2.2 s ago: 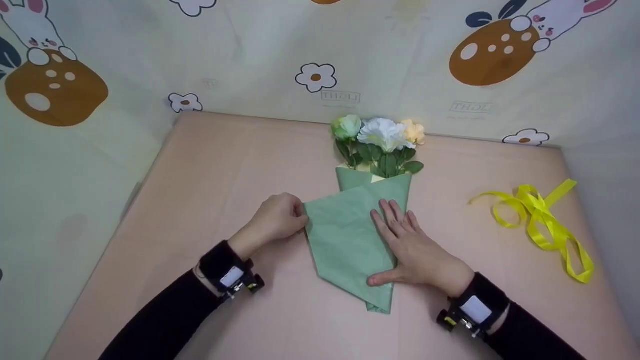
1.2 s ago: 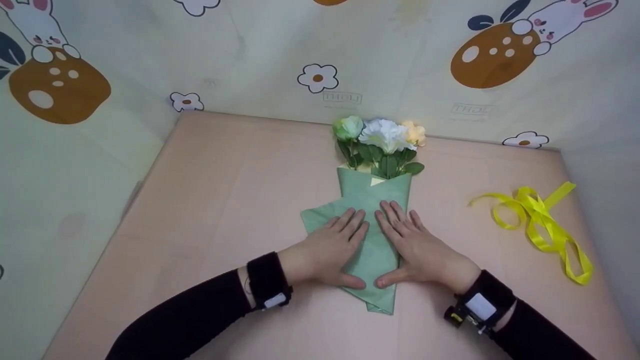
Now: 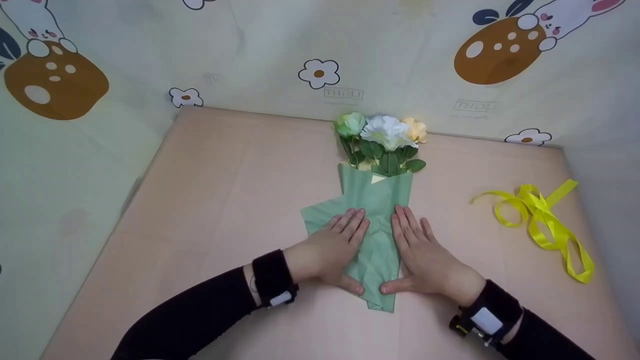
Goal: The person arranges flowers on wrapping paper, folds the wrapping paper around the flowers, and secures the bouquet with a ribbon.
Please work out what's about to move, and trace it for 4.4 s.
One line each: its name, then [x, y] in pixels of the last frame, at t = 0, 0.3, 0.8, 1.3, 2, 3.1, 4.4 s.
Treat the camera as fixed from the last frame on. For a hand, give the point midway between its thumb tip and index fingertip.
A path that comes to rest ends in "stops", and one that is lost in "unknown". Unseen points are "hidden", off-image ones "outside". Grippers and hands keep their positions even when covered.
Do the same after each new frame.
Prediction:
left hand: [363, 259] [373, 272] [373, 281] [372, 279] [372, 266] [349, 198] [351, 233]
right hand: [385, 254] [385, 256] [393, 218] [395, 231] [379, 263] unknown

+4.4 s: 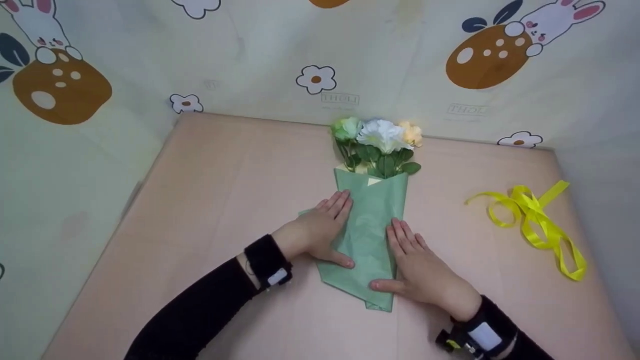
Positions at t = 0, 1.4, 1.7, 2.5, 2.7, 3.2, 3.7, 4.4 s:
yellow satin ribbon: [533, 214] [533, 214] [533, 214] [533, 214] [533, 208] [467, 201] [386, 217] [380, 202]
left hand: [348, 234] [344, 243] [334, 246] [361, 241] [358, 226] [357, 200] [373, 224] [345, 208]
right hand: [378, 257] [391, 238] [390, 238] [473, 206] [483, 210] [434, 204] [374, 225] [402, 216]

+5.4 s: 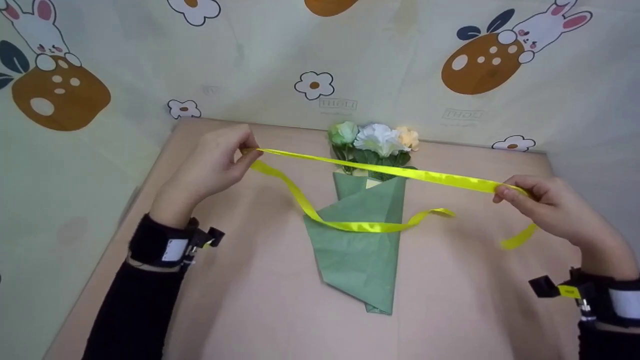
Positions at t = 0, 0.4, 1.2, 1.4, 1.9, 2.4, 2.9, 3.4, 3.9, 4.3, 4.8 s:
yellow satin ribbon: [382, 169] [365, 150] [370, 197] [369, 198] [367, 175] [365, 170] [368, 194] [372, 192] [373, 259] [372, 263] [369, 297]
left hand: [254, 156] [204, 129] [289, 207] [293, 215] [255, 161] [208, 125] [258, 189] [286, 199] [274, 244] [282, 255] [276, 285]
right hand: [493, 199] [509, 191] [437, 216] [423, 219] [470, 200] [514, 184] [472, 212] [467, 223] [482, 279] [427, 276] [445, 312]

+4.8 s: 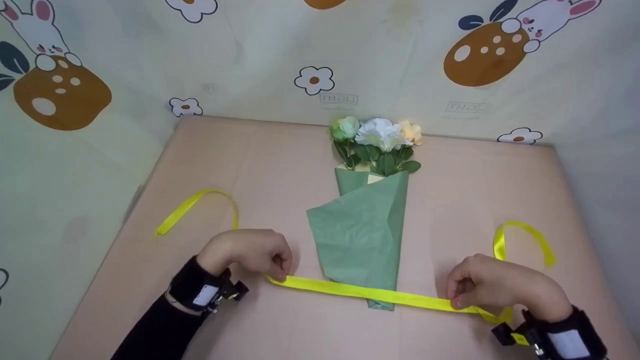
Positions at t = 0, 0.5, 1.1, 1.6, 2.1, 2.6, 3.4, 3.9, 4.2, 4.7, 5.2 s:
yellow satin ribbon: [370, 293] [368, 311] stops
left hand: [278, 281] [272, 300] [314, 258] [340, 254] [345, 242] [344, 257] [341, 247] [345, 237] [352, 221] [356, 215] [355, 214]
right hand: [448, 307] [444, 322] [408, 252] [389, 236] [387, 238] [376, 234] [367, 228] [368, 226] [367, 226] [365, 229] [368, 242]

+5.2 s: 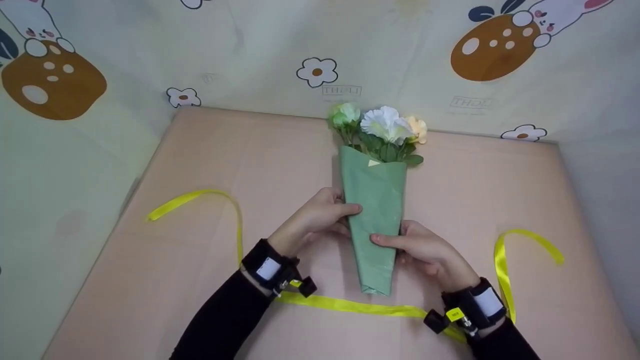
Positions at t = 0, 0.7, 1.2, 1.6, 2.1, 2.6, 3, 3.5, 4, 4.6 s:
flower bouquet in green wrapping paper: [375, 202] [373, 208] [371, 216] [374, 219] [372, 224] [371, 222] [371, 223] [372, 225] stops
yellow satin ribbon: [370, 309] [370, 309] [370, 309] [370, 309] [370, 309] [370, 309] [370, 306] [373, 242] [372, 237] [371, 237]
left hand: [357, 210] [354, 208] [344, 197] [353, 207] [354, 212] [354, 210] [353, 212] [356, 213] [328, 235] [299, 263]
right hand: [370, 238] [368, 242] [369, 255] [372, 255] [390, 300] [398, 280] [401, 300] [403, 237] [412, 246] [448, 252]

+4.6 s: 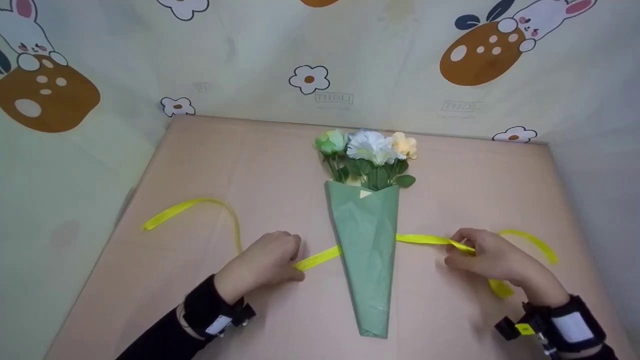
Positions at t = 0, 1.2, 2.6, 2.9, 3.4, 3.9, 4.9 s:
yellow satin ribbon: [367, 242] [394, 246] stops
left hand: [295, 271] [274, 243] [276, 245] [282, 242] [296, 233] [311, 213] [306, 199]

